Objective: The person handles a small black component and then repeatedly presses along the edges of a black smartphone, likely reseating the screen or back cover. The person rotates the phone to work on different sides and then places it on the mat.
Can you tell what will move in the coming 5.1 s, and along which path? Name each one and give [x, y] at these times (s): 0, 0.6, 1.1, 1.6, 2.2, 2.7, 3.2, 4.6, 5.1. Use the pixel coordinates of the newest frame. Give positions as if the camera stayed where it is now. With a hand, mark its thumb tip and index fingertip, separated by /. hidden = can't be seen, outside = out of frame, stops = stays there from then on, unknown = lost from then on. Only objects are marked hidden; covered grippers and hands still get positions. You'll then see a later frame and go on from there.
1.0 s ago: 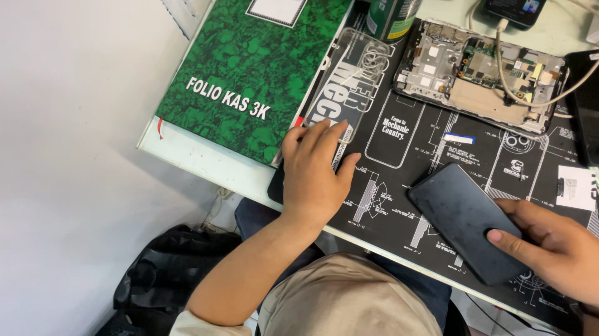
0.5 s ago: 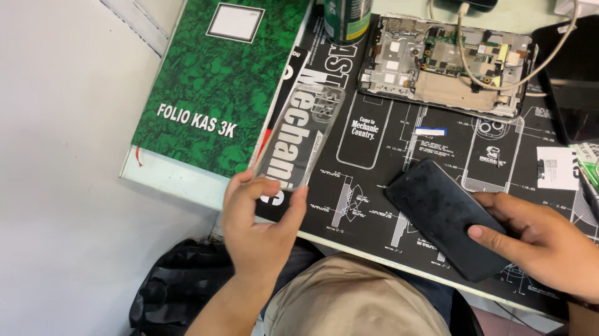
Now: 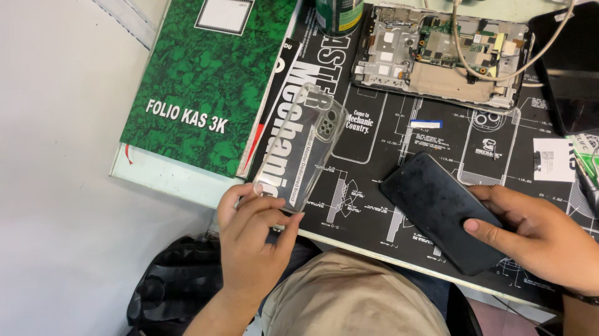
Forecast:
clear plastic phone case: [301, 149] [312, 149] [330, 145] [332, 127] [347, 118] stops
black smartphone with dark screen: [443, 214] [445, 208] [439, 204] [410, 182] [426, 185] stops
black tablet screen panel: [573, 70] [573, 70] [573, 70] [573, 70] [573, 70] [571, 60] outside outside outside
left hand: [298, 215]/[284, 220] [307, 218]/[293, 222] [316, 195]/[301, 194] [348, 178]/[343, 166] [402, 220]/[389, 191] [398, 208]/[385, 186] [395, 205]/[380, 186] unknown
right hand: [470, 227]/[459, 203] [478, 223]/[470, 198] [474, 211]/[464, 193] [444, 189]/[446, 158] [535, 198]/[534, 166] [567, 112]/outside outside outside outside

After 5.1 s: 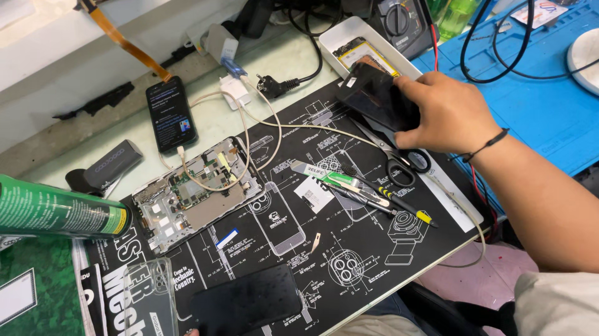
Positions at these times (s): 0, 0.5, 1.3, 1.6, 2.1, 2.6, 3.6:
black tablet screen panel: [384, 99] [375, 105] [346, 121] stops
right hand: [399, 138]/[396, 82] [395, 139]/[390, 90] [364, 164]/[360, 138] [301, 211]/[297, 205] [327, 169]/[326, 161] [375, 137]/[383, 142] [165, 148]/[184, 104]

